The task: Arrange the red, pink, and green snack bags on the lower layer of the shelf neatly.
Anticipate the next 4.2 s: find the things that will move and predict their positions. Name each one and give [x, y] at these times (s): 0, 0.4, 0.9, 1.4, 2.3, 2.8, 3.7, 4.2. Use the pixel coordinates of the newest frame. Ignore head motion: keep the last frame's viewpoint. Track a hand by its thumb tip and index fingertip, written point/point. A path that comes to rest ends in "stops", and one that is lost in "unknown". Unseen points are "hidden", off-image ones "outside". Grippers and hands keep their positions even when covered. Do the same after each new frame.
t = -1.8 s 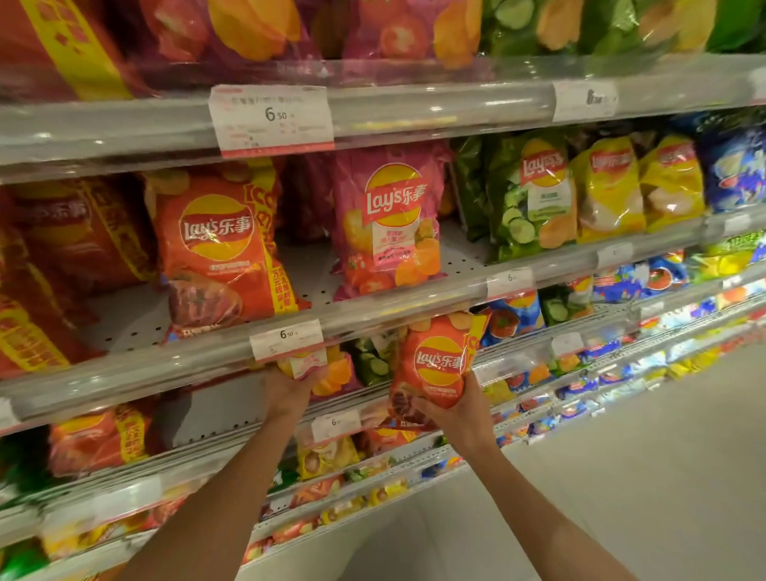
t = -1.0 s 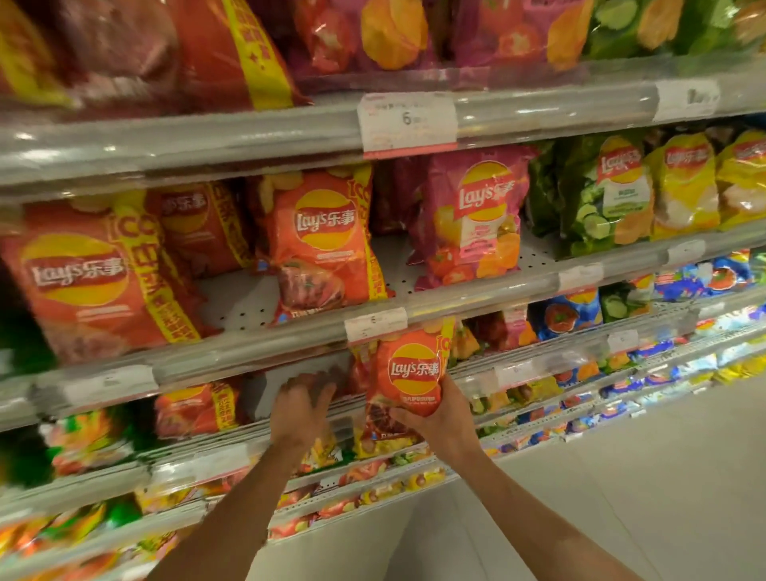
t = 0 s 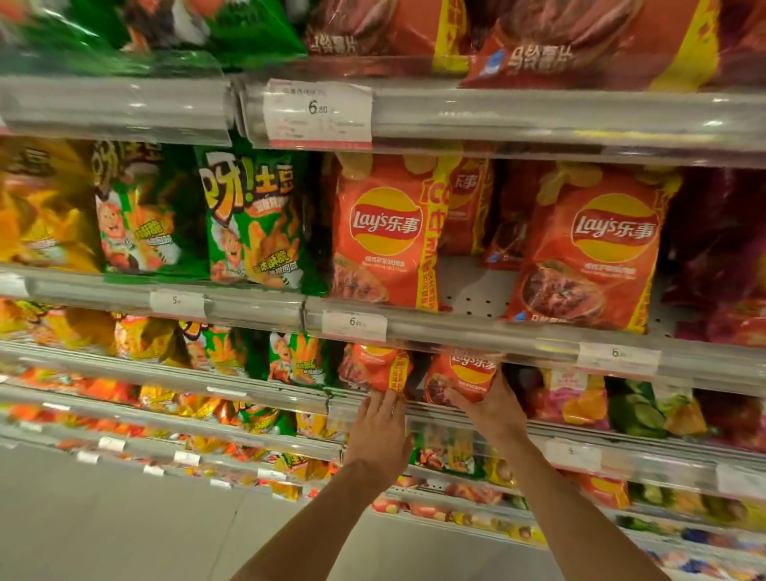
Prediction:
green cucumber Lay's chip bag: [658, 410] [658, 410] [658, 410] [658, 410] [651, 404] [651, 406] outside outside
pink Lay's chip bag: [742, 425] [742, 425] [742, 425] [742, 425] [742, 414] [751, 416] outside outside
left hand: [411, 427]/[400, 393] [416, 429]/[403, 392] [484, 428]/[474, 400] [668, 435]/[638, 406] [681, 397]/[606, 363] [671, 400]/[611, 381] outside/[729, 400] outside/[764, 413]
right hand: [443, 386]/[480, 363] [444, 388]/[493, 371] [546, 427]/[549, 409] outside [726, 416]/[745, 387] [737, 415]/[756, 396] outside outside

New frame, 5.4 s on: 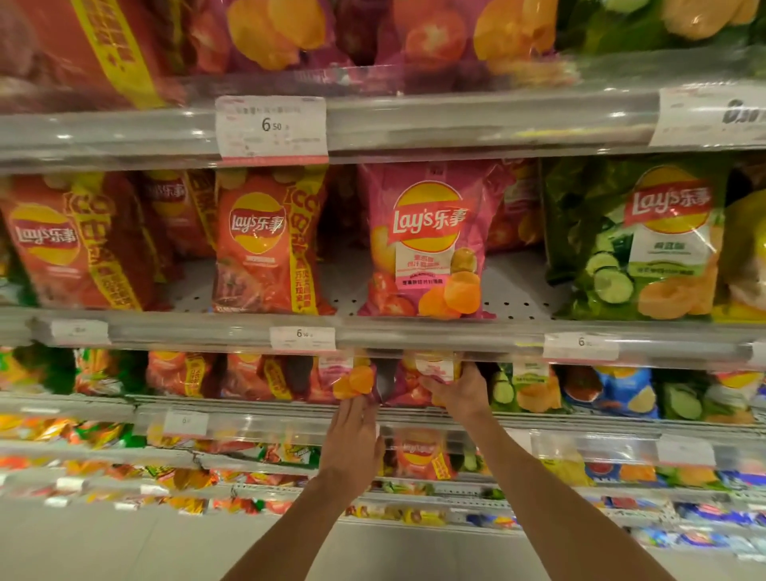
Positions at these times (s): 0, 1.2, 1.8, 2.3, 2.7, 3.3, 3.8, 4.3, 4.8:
blue Lay's chip bag: [610, 389] [610, 389] [620, 388] [617, 387] [614, 385] [666, 390] [718, 388] [712, 385] [711, 387]
green cucumber Lay's chip bag: [709, 397] [709, 397] [688, 390] [668, 388] [675, 387] outside outside outside [730, 437]
left hand: [383, 427]/[376, 395] [583, 421]/[571, 402] [630, 389]/[571, 371] [633, 389]/[600, 366] [630, 377]/[591, 373] [685, 382]/[632, 378] [748, 393]/[675, 382] [751, 408]/[664, 375] [616, 417]/[608, 403]
right hand: [418, 379]/[447, 366] [671, 429]/[675, 426] [723, 417]/[739, 377] [685, 391]/[712, 364] [685, 386]/[710, 364] outside outside outside [742, 482]/[751, 441]

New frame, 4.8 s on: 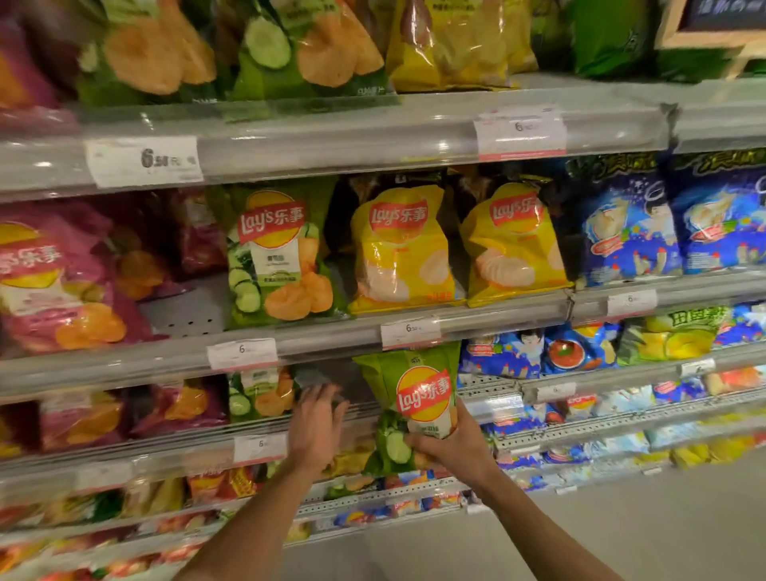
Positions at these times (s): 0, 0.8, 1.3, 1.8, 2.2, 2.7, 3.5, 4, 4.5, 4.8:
green cucumber Lay's chip bag: [415, 405] [335, 383] stops
dark blue Lonely God snack bag: [502, 356] [502, 356] [502, 356] [502, 356] [502, 356] [505, 357] [505, 356] [521, 355] [569, 352] [584, 346]
blue Lay's chip bag: [579, 347] [579, 347] [579, 347] [579, 347] [579, 347] [577, 348] [567, 345] [608, 363] [669, 390] [705, 388]
left hand: [343, 405]/[340, 393] [285, 449]/[289, 401] [299, 439]/[293, 402] [381, 427]/[372, 406] [498, 386]/[481, 377] [520, 362]/[486, 350] [516, 355]/[490, 351] [533, 351]/[501, 355] [586, 351]/[556, 350] [597, 348]/[564, 345]
right hand: [406, 442]/[429, 405] [327, 385]/[356, 363] [332, 394]/[366, 371] [426, 412]/[424, 398] [581, 379]/[586, 378] [588, 357]/[603, 337] [573, 341]/[583, 343] [612, 377]/[620, 358] [681, 411]/[682, 391] [717, 406]/[712, 390]

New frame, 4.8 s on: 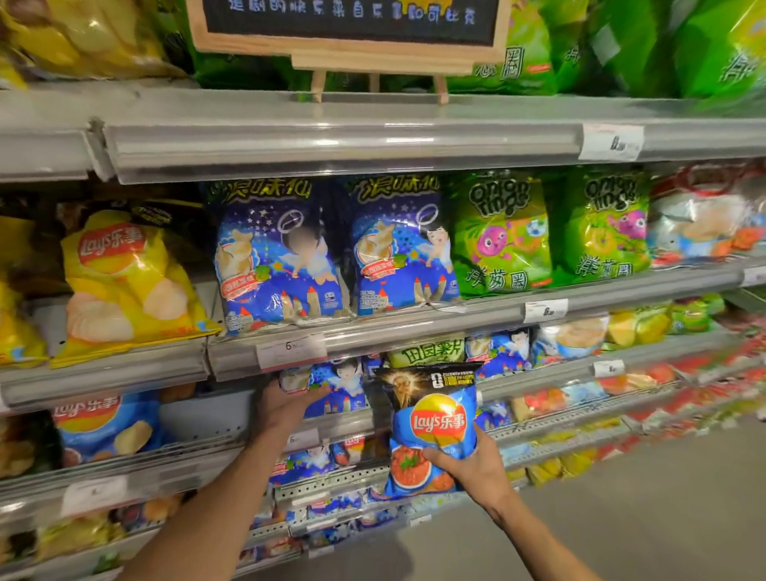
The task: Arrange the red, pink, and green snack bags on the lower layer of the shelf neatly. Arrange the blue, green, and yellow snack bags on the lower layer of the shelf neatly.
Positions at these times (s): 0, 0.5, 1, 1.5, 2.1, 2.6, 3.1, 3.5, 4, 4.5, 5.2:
blue Lay's chip bag: [431, 431] [423, 434] [330, 444] [228, 408] [219, 404] [219, 411] stops
yellow-green potato chip bag: [426, 353] [426, 353] [426, 353] [426, 353] [426, 353] [426, 353] [426, 353] [426, 353] [423, 371] [429, 368] [445, 361]
left hand: [330, 390]/[308, 385] [334, 403]/[319, 387] [223, 439]/[230, 430] [162, 493]/[160, 451] [169, 474]/[158, 431] [227, 475]/[221, 442] [382, 416]/[379, 400] [441, 391]/[435, 374] [449, 386]/[395, 357] [447, 370]/[409, 365] [443, 363]/[425, 370]
right hand: [422, 456]/[436, 434] [415, 461]/[430, 439] [314, 475]/[335, 449] [217, 408]/[239, 398] [204, 423]/[233, 399] [253, 447]/[269, 413] [465, 406]/[464, 397] [524, 372]/[534, 360] [493, 356]/[507, 337] [489, 355]/[497, 336] [495, 351]/[508, 344]

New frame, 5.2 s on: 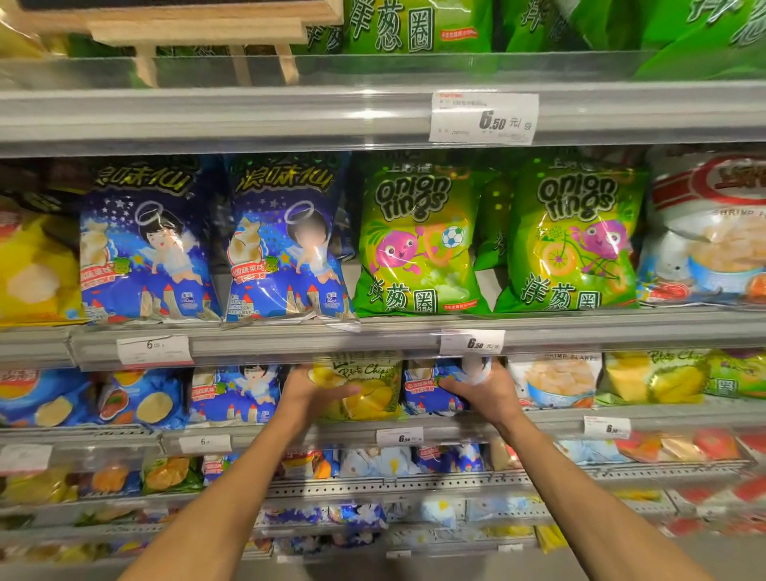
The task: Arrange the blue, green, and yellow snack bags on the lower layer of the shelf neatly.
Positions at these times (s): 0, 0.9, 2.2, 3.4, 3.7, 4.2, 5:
yellow-green potato chip bag: [357, 386] [382, 407] [442, 388] stops
dark blue Lonely God snack bag: [444, 386] [507, 424] [485, 445] [334, 395] stops
left hand: [360, 387]/[334, 392] [379, 419]/[368, 407] [381, 396]/[379, 425] [309, 452]/[298, 416] [307, 438]/[300, 414] [442, 441]/[433, 430] [576, 398]/[532, 372]
right hand: [438, 382]/[461, 377] [500, 463]/[514, 437] [489, 495]/[503, 456] [321, 400]/[367, 373] [346, 416]/[369, 389] [526, 435]/[535, 428] [679, 389]/[703, 365]

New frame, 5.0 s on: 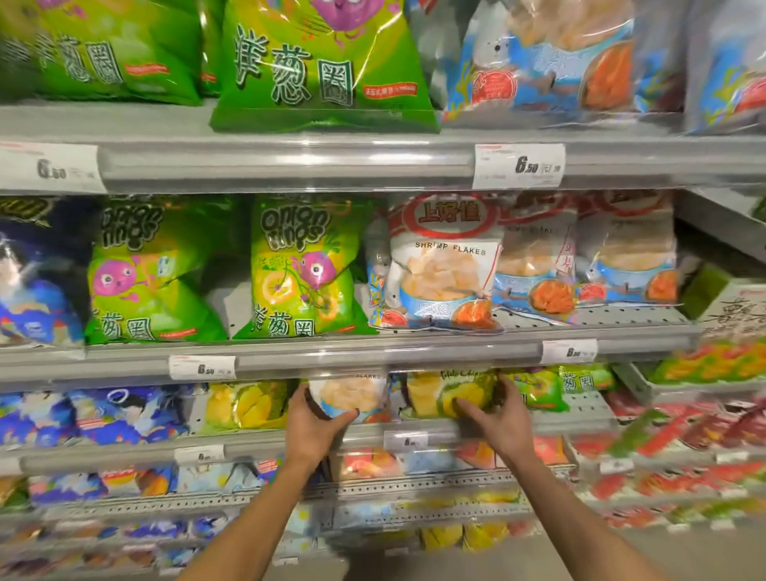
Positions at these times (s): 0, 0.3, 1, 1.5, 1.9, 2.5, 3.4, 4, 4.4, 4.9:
white and blue shrimp flakes bag: [349, 398] [353, 398] [358, 397] [418, 394] [458, 392] [445, 395] stops
yellow-green potato chip bag: [450, 393] [446, 394] [452, 394] [544, 420] [584, 440] [526, 449] [342, 400] stops
left hand: [357, 415]/[325, 390] [361, 401]/[327, 375] [360, 393]/[342, 388] [422, 390]/[403, 388] [464, 391]/[435, 391] [403, 421]/[386, 423] [306, 462]/[302, 420] [313, 461]/[308, 421] [330, 463]/[318, 443] [376, 549]/[360, 533]
right hand: [458, 404]/[494, 380] [446, 389]/[470, 380] [450, 381]/[470, 377] [539, 437]/[553, 421] [580, 470]/[596, 446] [529, 485]/[540, 453] [342, 389]/[365, 382] [344, 410]/[369, 391] [377, 453]/[396, 422] [462, 525]/[473, 506]

